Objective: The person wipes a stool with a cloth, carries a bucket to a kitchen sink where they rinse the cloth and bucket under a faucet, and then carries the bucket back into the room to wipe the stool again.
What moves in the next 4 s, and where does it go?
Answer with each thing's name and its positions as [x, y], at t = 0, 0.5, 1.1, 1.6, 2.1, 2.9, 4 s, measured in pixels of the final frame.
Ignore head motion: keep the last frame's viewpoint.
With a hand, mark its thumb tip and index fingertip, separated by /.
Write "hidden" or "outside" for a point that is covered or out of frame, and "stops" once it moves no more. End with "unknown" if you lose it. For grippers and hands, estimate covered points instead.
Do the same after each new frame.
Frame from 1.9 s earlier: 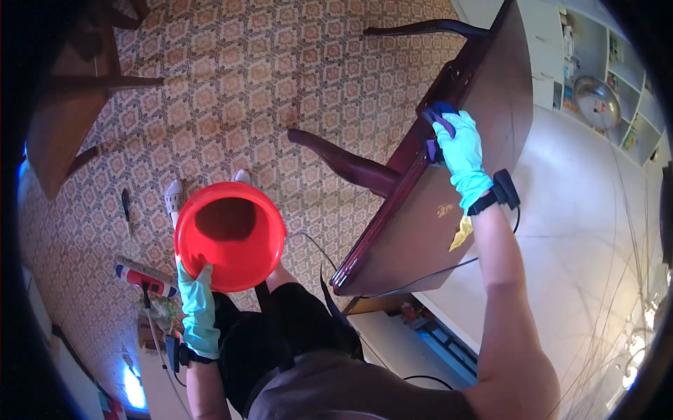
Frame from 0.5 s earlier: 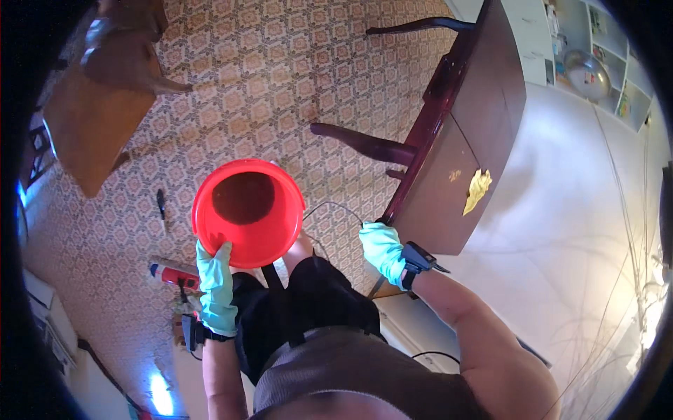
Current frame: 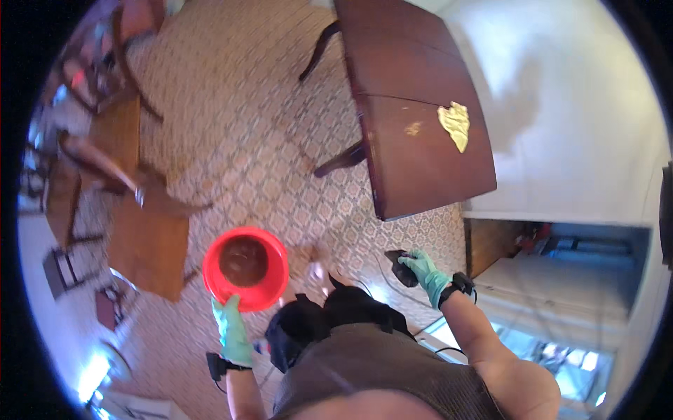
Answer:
red plastic bucket: [246, 269] [302, 242] [455, 247] [497, 242] [512, 273] [512, 340] [496, 380]
purple and blue cloth: [401, 267] [423, 321] [454, 332] [487, 327] [467, 340] [518, 349] [494, 375]
left hand: [237, 294]/[224, 279] [303, 278]/[292, 254] [466, 260]/[464, 251] [508, 246]/[506, 239] [520, 272]/[518, 268] [524, 336]/[521, 335] [510, 374]/[507, 374]
right hand: [400, 256]/[399, 256] [428, 314]/[425, 314] [460, 331]/[458, 326] [490, 331]/[491, 326] [468, 345]/[472, 343] [519, 352]/[517, 352] [496, 376]/[493, 378]

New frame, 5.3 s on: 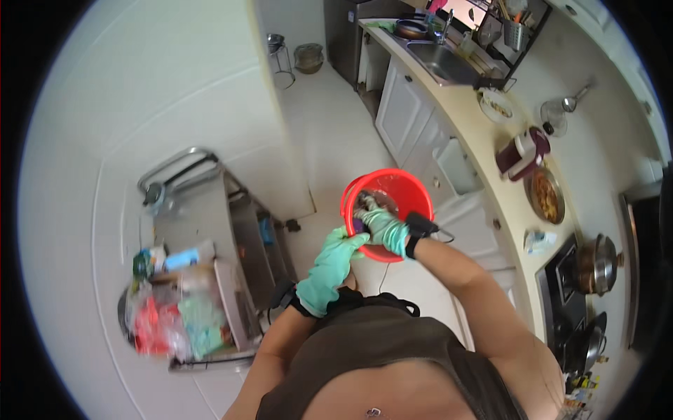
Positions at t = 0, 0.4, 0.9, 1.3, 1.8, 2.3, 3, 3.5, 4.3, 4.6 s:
red plastic bucket: [386, 213] [384, 114] [402, 47] [425, 29] [439, 50] [438, 40] stops
purple and blue cloth: [363, 215] [369, 150] [379, 93] [422, 54] [433, 70] [424, 78] [420, 67] [429, 63] [418, 94] [417, 69]
left hand: [365, 233]/[366, 227] [362, 137]/[362, 138] [386, 57]/[385, 62] [411, 33]/[412, 36] [428, 53]/[428, 57] [422, 33]/[422, 33] [430, 57]/[428, 66] [428, 66]/[432, 73] [426, 77]/[427, 88] [426, 71]/[428, 79]
right hand: [357, 221]/[358, 205] [365, 139]/[365, 134] [387, 83]/[385, 87] [425, 52]/[431, 52] [439, 67]/[440, 70] [426, 74]/[433, 78] [427, 74]/[428, 78] [425, 56]/[428, 55] [422, 90]/[424, 96] [421, 64]/[423, 61]

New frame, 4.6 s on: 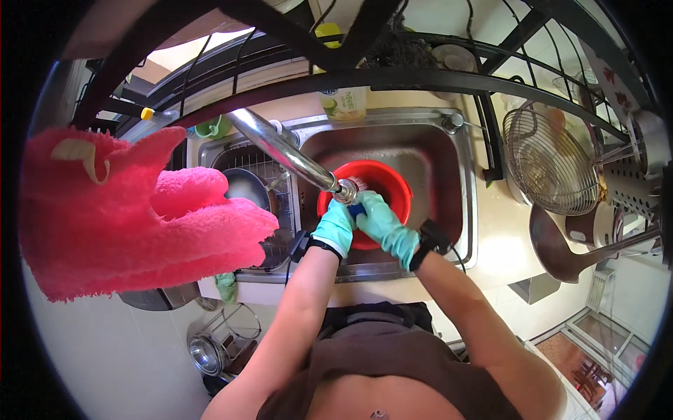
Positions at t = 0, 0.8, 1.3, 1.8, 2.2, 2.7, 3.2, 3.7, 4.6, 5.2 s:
purple and blue cloth: [356, 211] [358, 215] [372, 211] [352, 212] [355, 214] [359, 215] [366, 203] [360, 213] [374, 214] [372, 203]
left hand: [348, 177]/[365, 180] [356, 185]/[365, 182] [362, 179]/[375, 178] [359, 185]/[372, 184] [356, 191]/[369, 189] [350, 186]/[359, 187] [346, 179]/[360, 180] [348, 188]/[362, 188] [377, 196]/[380, 193] [386, 207]/[381, 210]
right hand: [358, 210]/[348, 199] [363, 187]/[366, 188] [358, 186]/[357, 185] [353, 212]/[352, 199] [349, 198]/[354, 194] [352, 191]/[353, 186] [355, 205]/[353, 192] [355, 189]/[349, 192] [363, 178]/[356, 175] [355, 199]/[352, 186]

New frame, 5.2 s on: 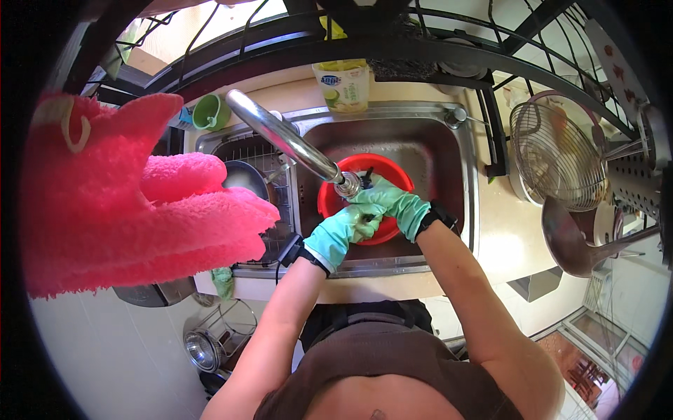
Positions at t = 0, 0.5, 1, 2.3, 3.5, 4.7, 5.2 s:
red plastic bucket: [366, 198] [366, 198] [366, 198] [362, 203] [386, 230] [388, 273] [388, 273]
purple and blue cloth: [367, 199] [359, 185] [362, 202] [316, 245] [298, 256] hidden [356, 231]
left hand: [381, 203]/[376, 206] [358, 187]/[360, 188] [375, 201]/[374, 206] [332, 240]/[324, 230] [333, 247]/[331, 236] [335, 180]/[352, 180] [354, 227]/[358, 227]
right hand: [349, 195]/[346, 182] [352, 185]/[358, 162] [348, 194]/[339, 185] [388, 215]/[384, 213] [387, 229]/[385, 211] [358, 181]/[347, 173] [352, 157]/[339, 160]

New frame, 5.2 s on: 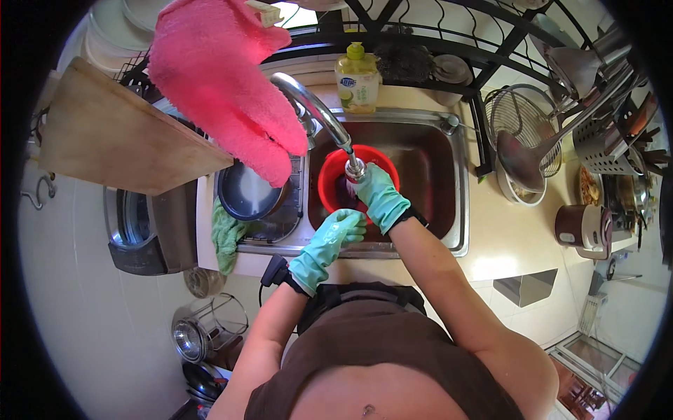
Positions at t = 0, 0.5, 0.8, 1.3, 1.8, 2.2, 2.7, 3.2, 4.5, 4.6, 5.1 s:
left hand: [356, 211]/[359, 213] [386, 226]/[392, 220] [380, 246]/[382, 237] [390, 228]/[376, 231] [393, 251]/[391, 249] [390, 239]/[381, 233] [395, 233]/[384, 223] [389, 242]/[386, 239] [330, 171]/[347, 171] [328, 185]/[341, 179] [403, 247]/[410, 246]
right hand: [358, 156]/[346, 159] [379, 152]/[373, 151] [360, 159]/[354, 162] [358, 174]/[359, 176] [347, 192]/[351, 188] [356, 200]/[360, 197] [373, 190]/[376, 189] [352, 200]/[353, 197] [360, 206]/[359, 198] [350, 199]/[348, 197] [371, 163]/[368, 162]

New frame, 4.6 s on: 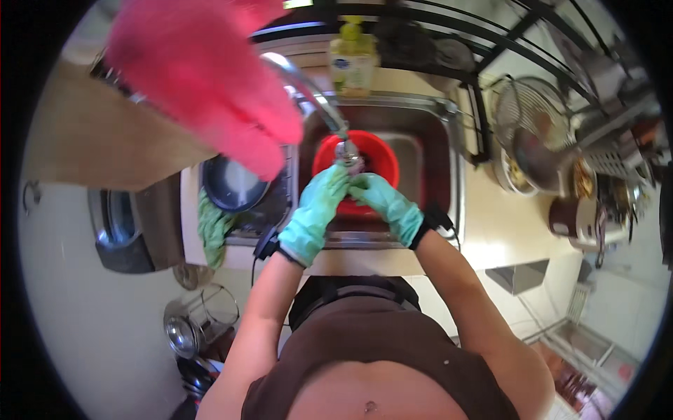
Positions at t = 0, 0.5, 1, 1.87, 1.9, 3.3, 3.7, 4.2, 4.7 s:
purple and blue cloth: [368, 185] [368, 185] [368, 185] [368, 185] [368, 185] [368, 185] [368, 185] [351, 182] [371, 173]
left hand: [328, 170]/[341, 163] [406, 238]/[412, 237] [400, 228]/[412, 232] [401, 244]/[409, 230] [400, 244]/[409, 231] [417, 240]/[412, 232] [359, 191]/[363, 186] [342, 196]/[328, 174] [349, 171]/[353, 173]
right hand: [351, 185]/[348, 183] [374, 148]/[371, 147] [381, 138]/[374, 133] [361, 146]/[353, 142] [360, 147]/[352, 143] [367, 154]/[371, 145] [358, 187]/[357, 167] [364, 196]/[359, 167] [368, 193]/[367, 172]

